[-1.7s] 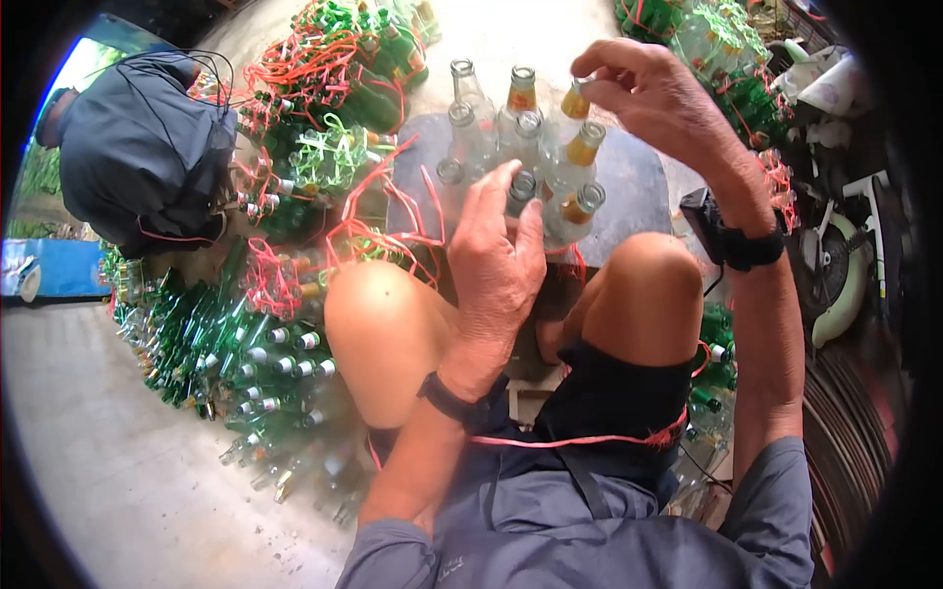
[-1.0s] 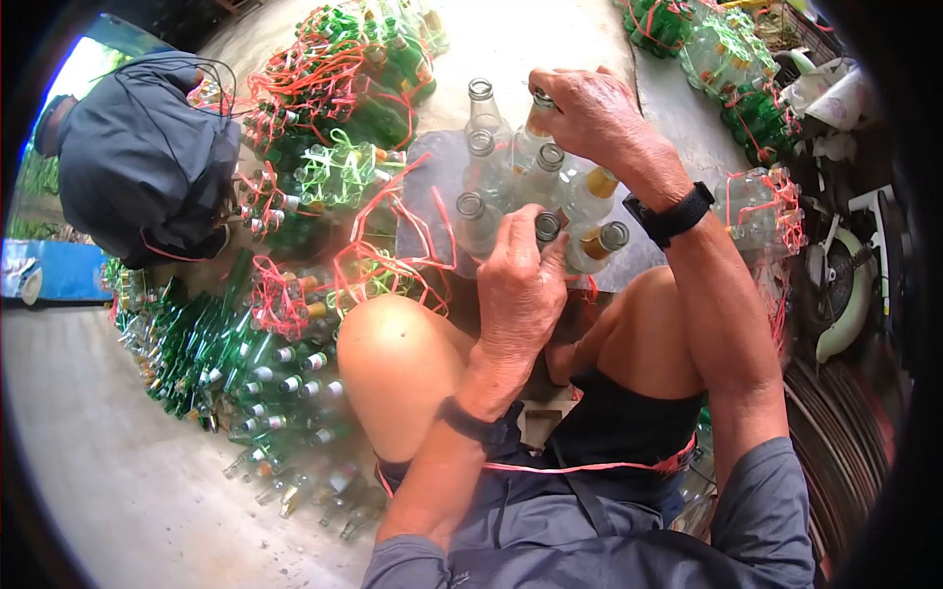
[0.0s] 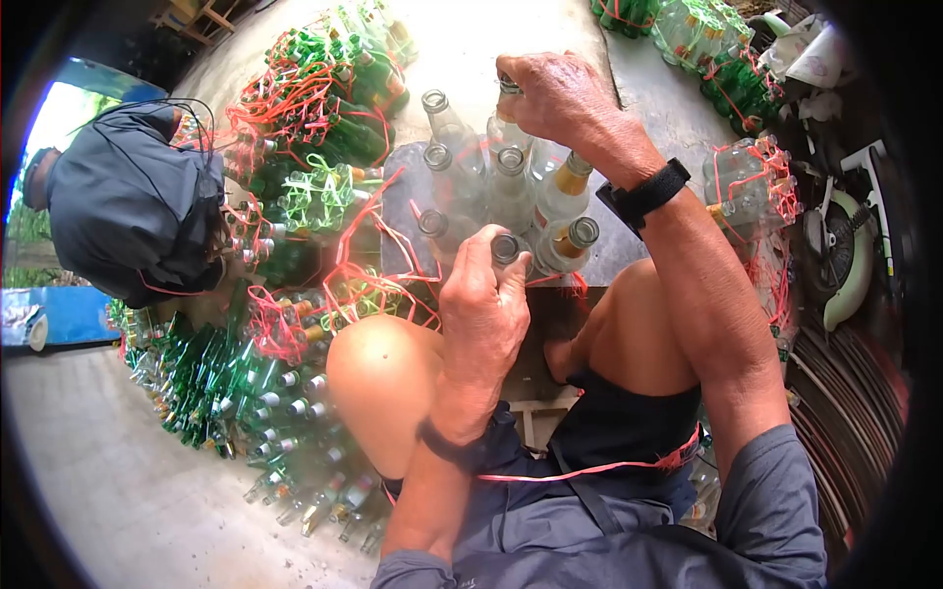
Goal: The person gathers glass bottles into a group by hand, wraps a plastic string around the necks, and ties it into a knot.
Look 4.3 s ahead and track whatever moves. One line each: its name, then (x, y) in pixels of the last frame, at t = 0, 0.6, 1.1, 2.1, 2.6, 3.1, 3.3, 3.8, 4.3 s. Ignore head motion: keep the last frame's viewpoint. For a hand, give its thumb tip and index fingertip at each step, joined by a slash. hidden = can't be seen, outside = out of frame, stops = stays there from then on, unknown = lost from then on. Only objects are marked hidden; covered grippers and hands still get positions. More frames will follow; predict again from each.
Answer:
clear glass bottle: (508, 186) (508, 186) (508, 186) (507, 201) (506, 207) (503, 204) (512, 204) stops
left hand: (517, 254)/(503, 231) (518, 261)/(505, 236) (518, 262)/(504, 234) (521, 270)/(500, 238) (517, 263)/(502, 239) (514, 260)/(497, 233) (515, 262)/(495, 233) (522, 272)/(490, 237) (520, 279)/(476, 243)
right hand: (513, 98)/(519, 79) (510, 97)/(513, 78) (509, 99)/(507, 72) (518, 183)/(512, 166) (530, 194)/(530, 182) (532, 194)/(518, 168) (569, 145)/(561, 112) (713, 181)/(723, 166) (709, 210)/(715, 207)

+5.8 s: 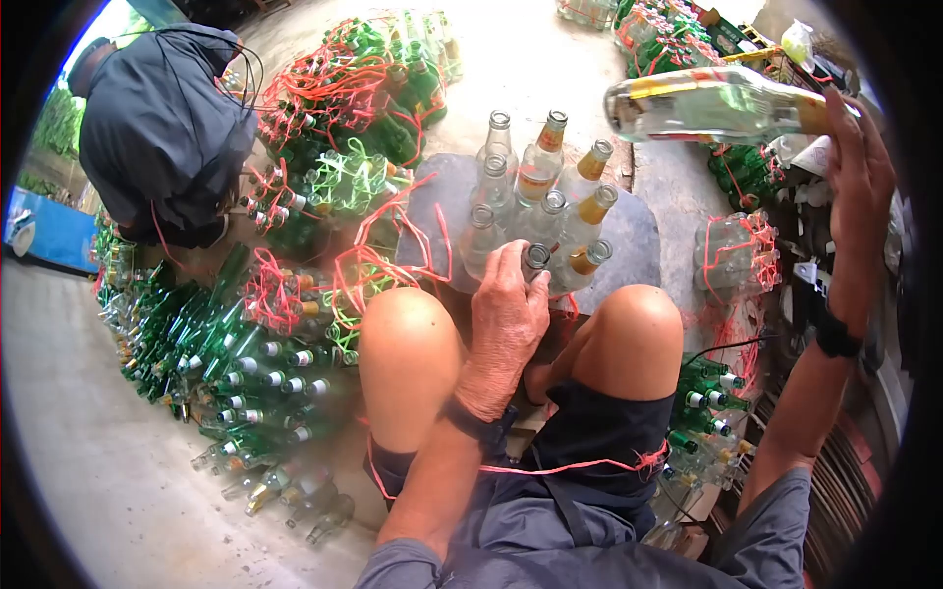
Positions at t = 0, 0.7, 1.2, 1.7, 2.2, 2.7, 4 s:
clear glass bottle with gold neck label: (715, 107) (567, 140) (546, 150) (535, 165) (525, 181) (526, 182) (536, 173)
right hand: (834, 104)/(823, 80) (613, 75)/(642, 89) (568, 103)/(599, 103) (542, 137)/(570, 132) (535, 156)/(555, 152) (529, 160)/(556, 151) (568, 324)/(573, 323)

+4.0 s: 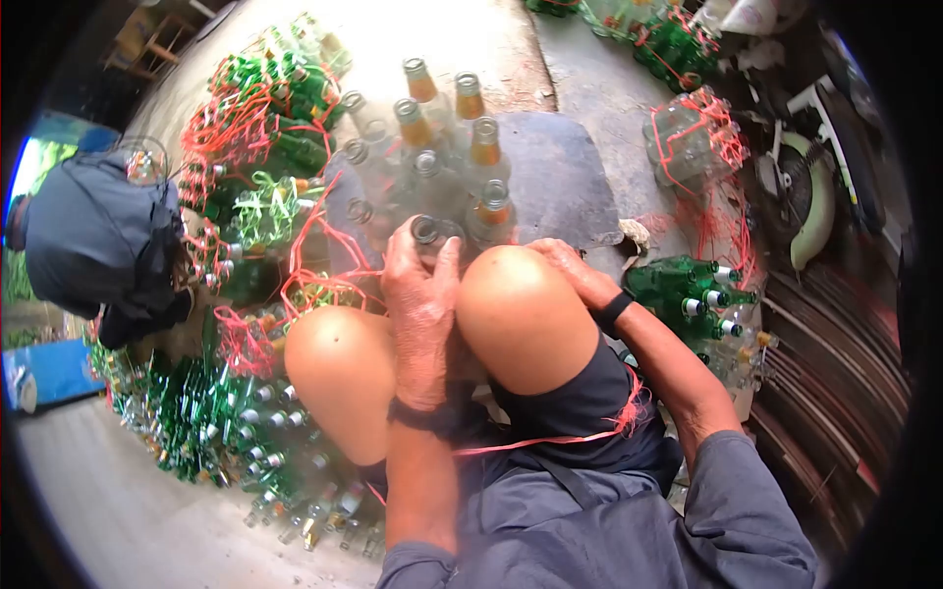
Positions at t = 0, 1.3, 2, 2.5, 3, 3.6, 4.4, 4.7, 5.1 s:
red plastic string: (518, 254) (518, 254) (523, 257) (551, 249) (543, 231) (529, 211) (498, 212) (488, 219) (485, 210)
left hand: (453, 243)/(425, 219) (427, 277)/(400, 243) (427, 299)/(410, 267) (443, 286)/(431, 256) (472, 258)/(459, 220) (510, 223)/(465, 172) (511, 215)/(467, 181) (502, 214)/(471, 182) (503, 212)/(478, 183)
right hand: (515, 276)/(525, 271) (546, 278)/(544, 284) (534, 283)/(535, 291) (583, 260)/(584, 276) (575, 230)/(568, 233) (550, 195)/(567, 199) (503, 198)/(517, 196) (485, 193)/(506, 185) (480, 178)/(501, 171)

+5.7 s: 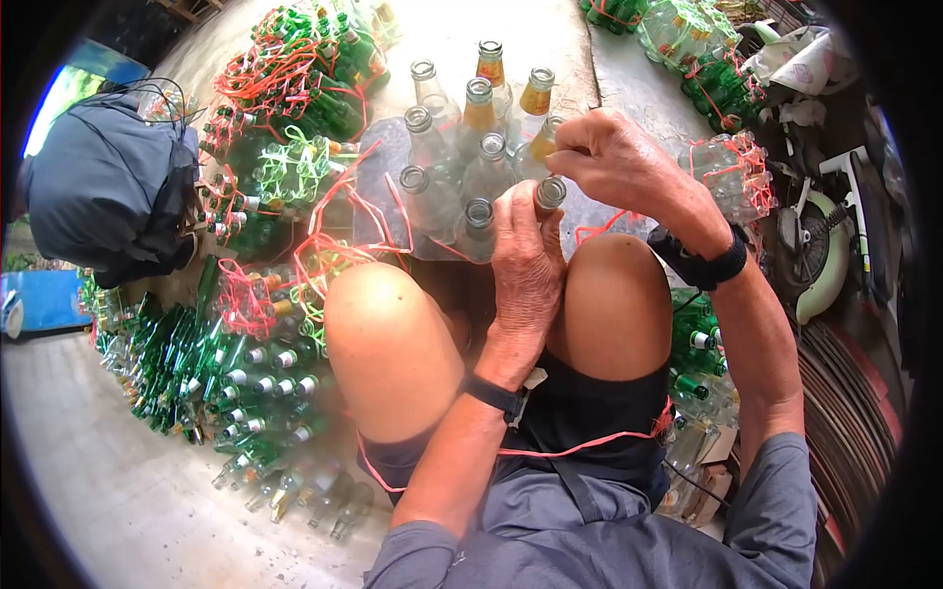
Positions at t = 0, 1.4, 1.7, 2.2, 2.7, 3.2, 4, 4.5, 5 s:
red plastic string: (589, 230) (549, 230) (547, 239) (535, 241) (530, 227) (522, 230) (520, 304) (532, 244) (505, 234)
left hand: (556, 210)/(539, 179) (555, 233)/(529, 192) (532, 251)/(529, 235) (535, 234)/(547, 237) (511, 240)/(521, 243) (502, 239)/(503, 242) (457, 255)/(463, 239) (481, 267)/(486, 256) (457, 251)/(458, 245)
right hand: (561, 161)/(586, 163) (573, 273)/(574, 268) (573, 302)/(578, 289) (564, 331)/(562, 314) (591, 363)/(584, 353) (540, 326)/(540, 290) (543, 320)/(556, 339) (588, 227)/(601, 251) (676, 144)/(703, 166)

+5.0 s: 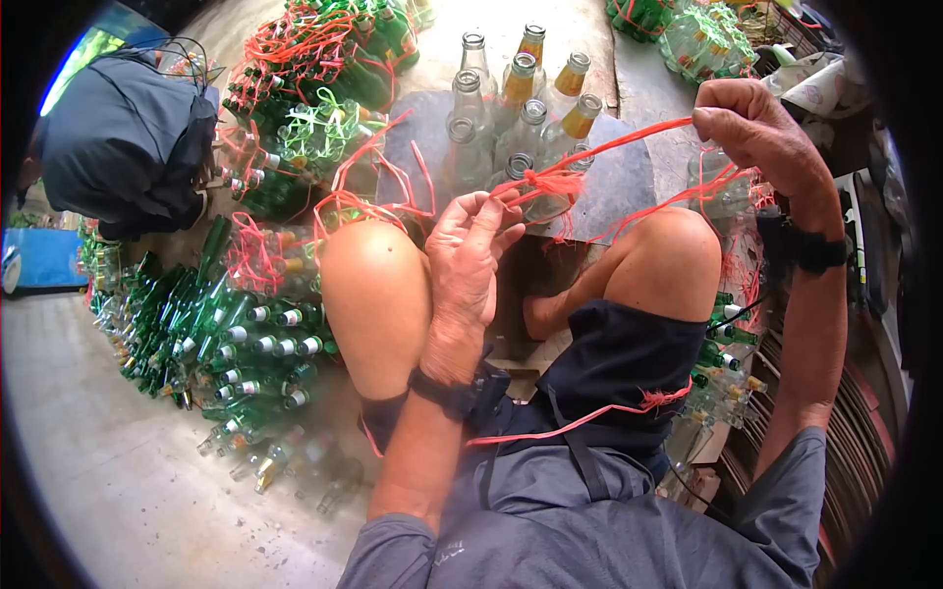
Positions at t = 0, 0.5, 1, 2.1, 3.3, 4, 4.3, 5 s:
red plastic string: (545, 183) (507, 143) (456, 137) (450, 124) (462, 150) (467, 153) stops
left hand: (495, 198)/(495, 195) (474, 186)/(477, 186) (451, 170)/(455, 172) (448, 154)/(453, 159) (527, 192)/(499, 156) (578, 186)/(516, 158) stops
right hand: (697, 118)/(718, 140) (621, 10)/(623, 18) outside (501, 26)/(519, 29) (611, 108)/(617, 110) (599, 139)/(605, 145) (607, 150)/(609, 153) (621, 159)/(623, 155)

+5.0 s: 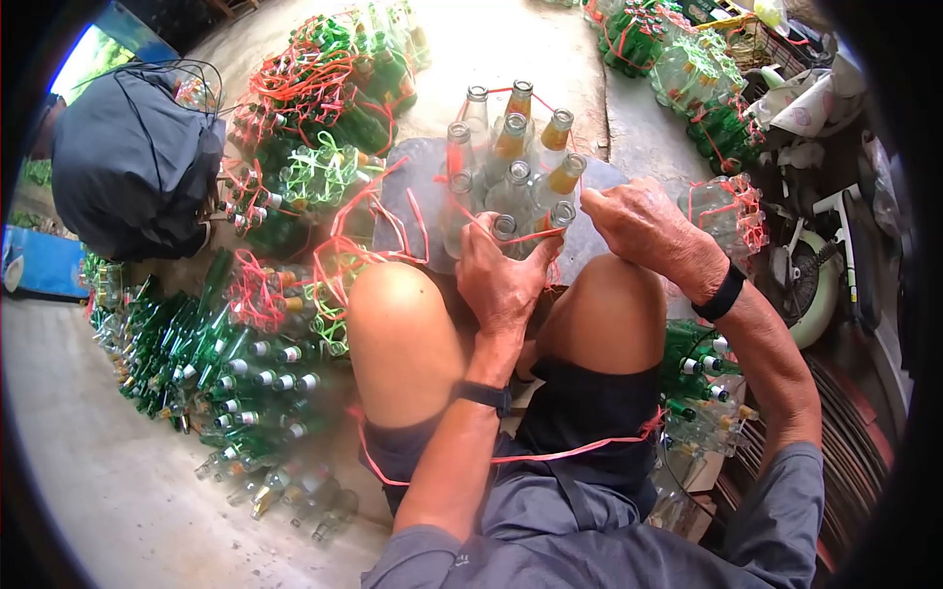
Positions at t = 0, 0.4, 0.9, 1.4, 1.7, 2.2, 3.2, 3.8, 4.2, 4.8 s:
red plastic string: (460, 208) (467, 211) (472, 213) (472, 216) (498, 238) (508, 240) (508, 240) (502, 240) (510, 240) (519, 238)
left hand: (563, 239)/(496, 217) (563, 236)/(496, 218) (562, 234)/(494, 219) (557, 237)/(491, 220) (533, 260)/(486, 248) (557, 238)/(537, 211) (561, 239)/(542, 214) (560, 241)/(550, 221) stops
right hand: (602, 211)/(603, 207) (602, 251)/(602, 248) (585, 265)/(585, 258) (578, 270)/(576, 257) (570, 259)/(568, 249) (574, 267)/(576, 260) (579, 283)/(578, 281) (548, 229)/(550, 227) (542, 209)/(561, 205) (553, 192)/(564, 189)

